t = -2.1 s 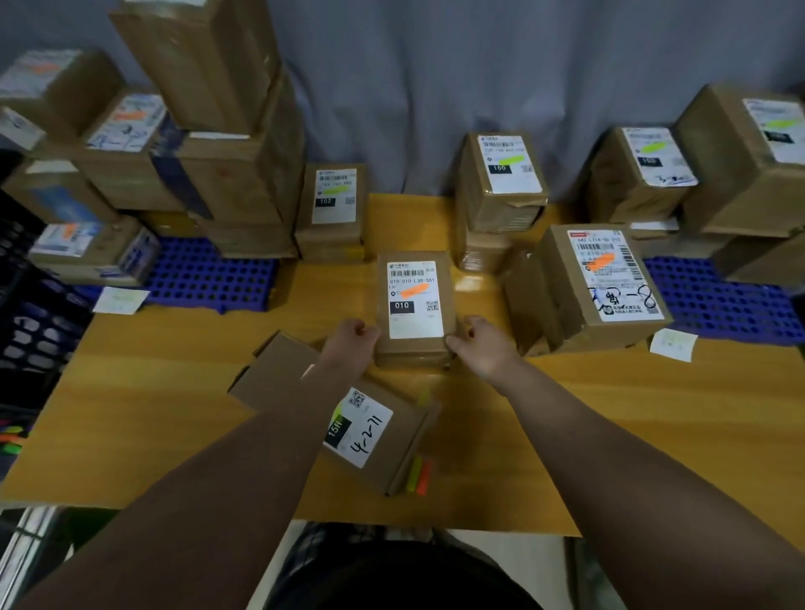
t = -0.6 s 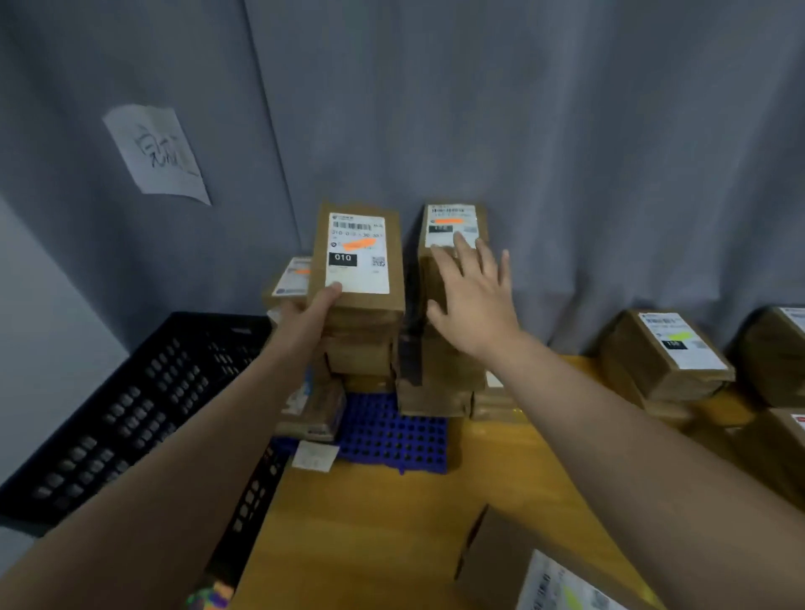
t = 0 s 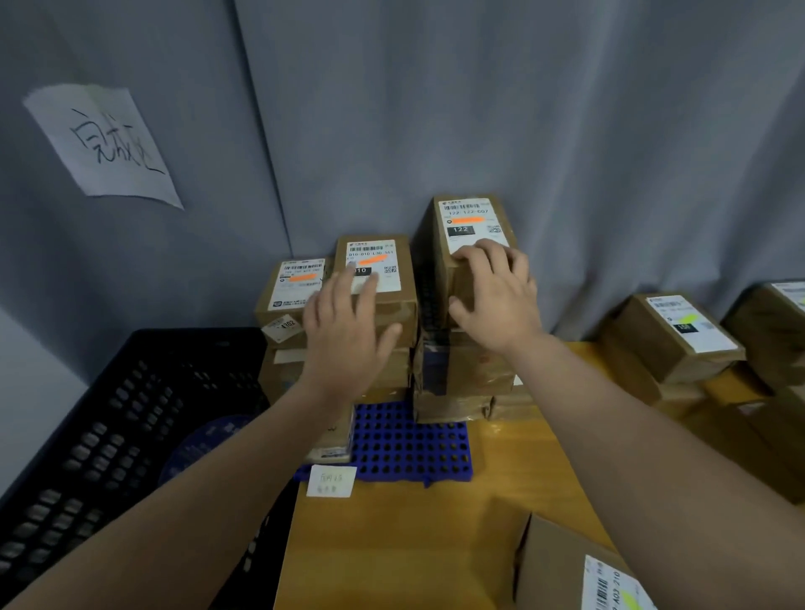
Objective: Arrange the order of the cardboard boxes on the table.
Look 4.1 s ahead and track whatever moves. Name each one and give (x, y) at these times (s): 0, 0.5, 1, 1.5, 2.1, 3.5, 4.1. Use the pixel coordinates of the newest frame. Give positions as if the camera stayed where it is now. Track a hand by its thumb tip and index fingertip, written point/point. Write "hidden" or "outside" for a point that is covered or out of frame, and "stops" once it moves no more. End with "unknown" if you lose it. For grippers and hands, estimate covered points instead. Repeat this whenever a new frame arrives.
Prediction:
cardboard box with red-logo label and orange sticker: outside outside outside outside (795, 379) (295, 261) (298, 249)
left hand: (396, 317)/(368, 271) (403, 310)/(378, 269) (483, 335)/(477, 315) (741, 412)/(725, 400) outside/(766, 410) (247, 244)/(252, 267) (337, 274)/(309, 245)
right hand: (454, 296)/(460, 251) (450, 302)/(457, 251) (533, 327)/(535, 265) (790, 423)/outside outside (373, 266)/(371, 232) (386, 285)/(383, 265)

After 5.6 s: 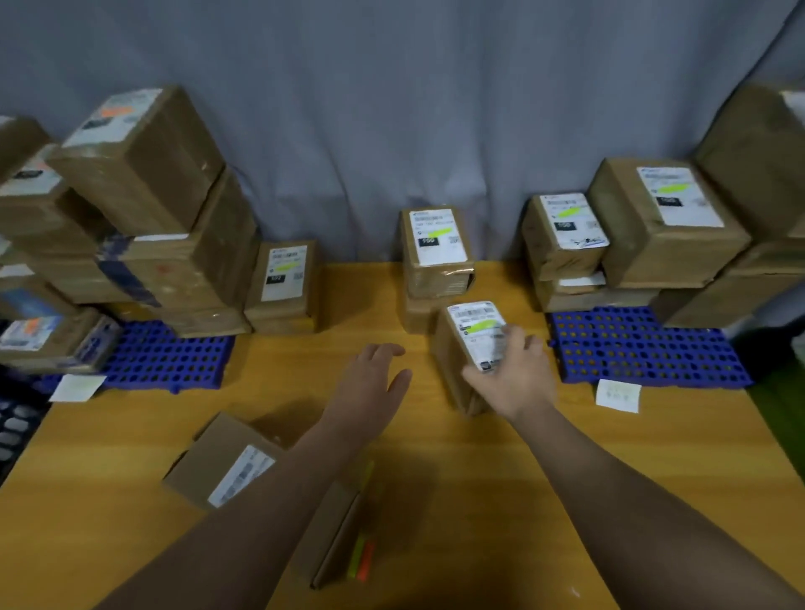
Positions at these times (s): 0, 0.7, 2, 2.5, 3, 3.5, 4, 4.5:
narrow cardboard box with white label and yellow sticker: (475, 352) (585, 197) (579, 188) stops
long flat cardboard box marked 4-2-11: (258, 488) (258, 488) (258, 488) (276, 485) (366, 391) (598, 343) (639, 344) (641, 338)
left hand: (408, 367)/(402, 346) (591, 189)/(563, 192) (277, 373)/(275, 365) (235, 451)/(191, 452) (285, 350)/(277, 357) (562, 326)/(527, 332) (604, 337)/(567, 344) (571, 333)/(544, 336)
right hand: (465, 365)/(506, 329) (629, 225)/(638, 175) (357, 380)/(348, 373) (256, 551)/(274, 429) (375, 450)/(368, 342) (647, 391)/(656, 307) (721, 373)/(708, 340) (664, 345)/(646, 329)

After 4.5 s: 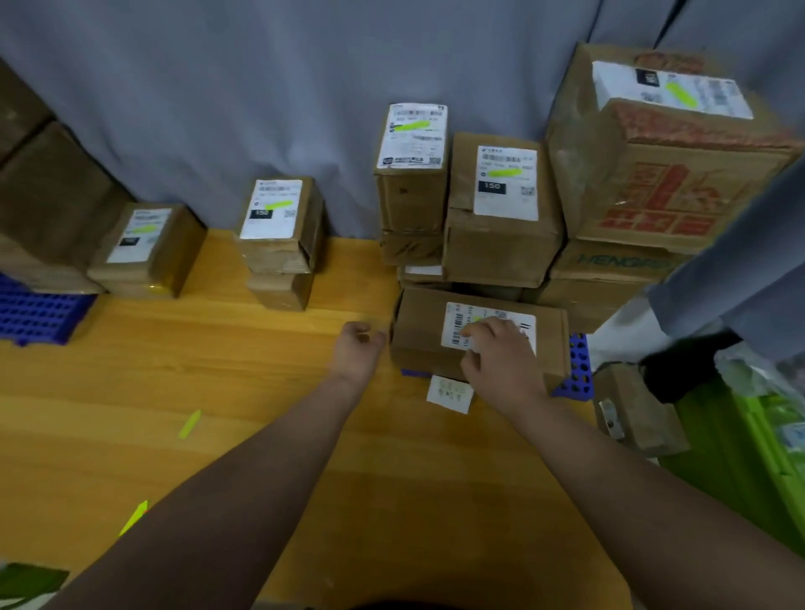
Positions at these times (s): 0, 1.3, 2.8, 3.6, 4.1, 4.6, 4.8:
taped cardboard box labeled 150 with yellow sticker: (282, 223) (278, 134) (495, 133) stops
slim cardboard box labeled 150 with yellow sticker: (282, 288) (282, 288) (282, 288) (288, 241) (259, 226) (362, 60) (469, 18)
left hand: (382, 324)/(367, 324) (291, 197)/(225, 131) (365, 196)/(359, 165) (212, 287)/(211, 271) (219, 259)/(222, 250) (323, 130)/(330, 116) (369, 124)/(382, 115)
right hand: (468, 347)/(462, 328) (266, 176)/(323, 119) (422, 185)/(414, 136) (225, 270)/(275, 241) (240, 264)/(277, 220) (324, 132)/(388, 51) (421, 93)/outside

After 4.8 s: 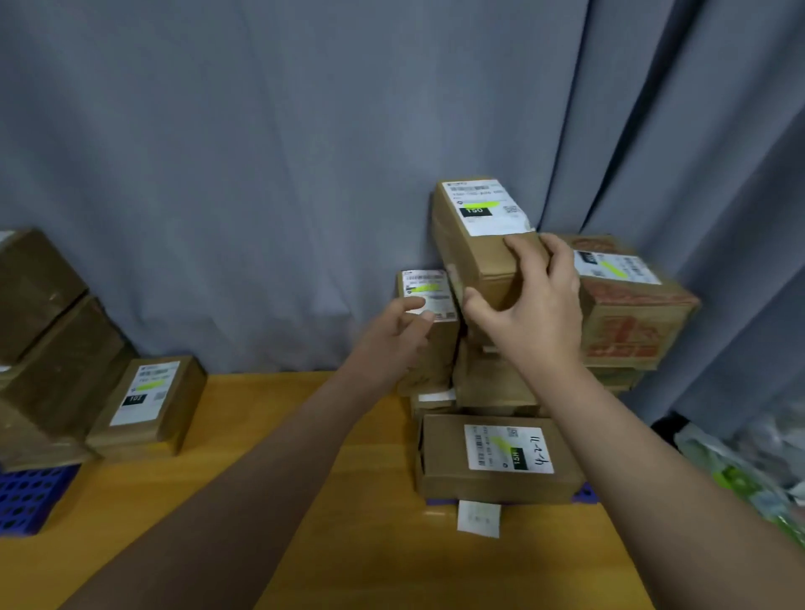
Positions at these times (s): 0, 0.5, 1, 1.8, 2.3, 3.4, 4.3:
slim cardboard box labeled 150 with yellow sticker: (485, 241) (532, 242) (534, 259) stops
small cardboard box labeled 102 with yellow sticker: (148, 405) (148, 405) (148, 405) (143, 401) (166, 412) (489, 436) (493, 444)
left hand: (429, 308)/(428, 296) (453, 324)/(448, 314) (319, 375)/(314, 366) (153, 431)/(135, 415) (127, 438)/(123, 441) (452, 466)/(420, 436) (404, 462)/(383, 446)
right hand: (469, 290)/(509, 238) (506, 279)/(542, 232) (356, 350)/(362, 306) (184, 429)/(207, 422) (177, 426)/(200, 421) (522, 448)/(531, 457) (500, 457)/(554, 472)

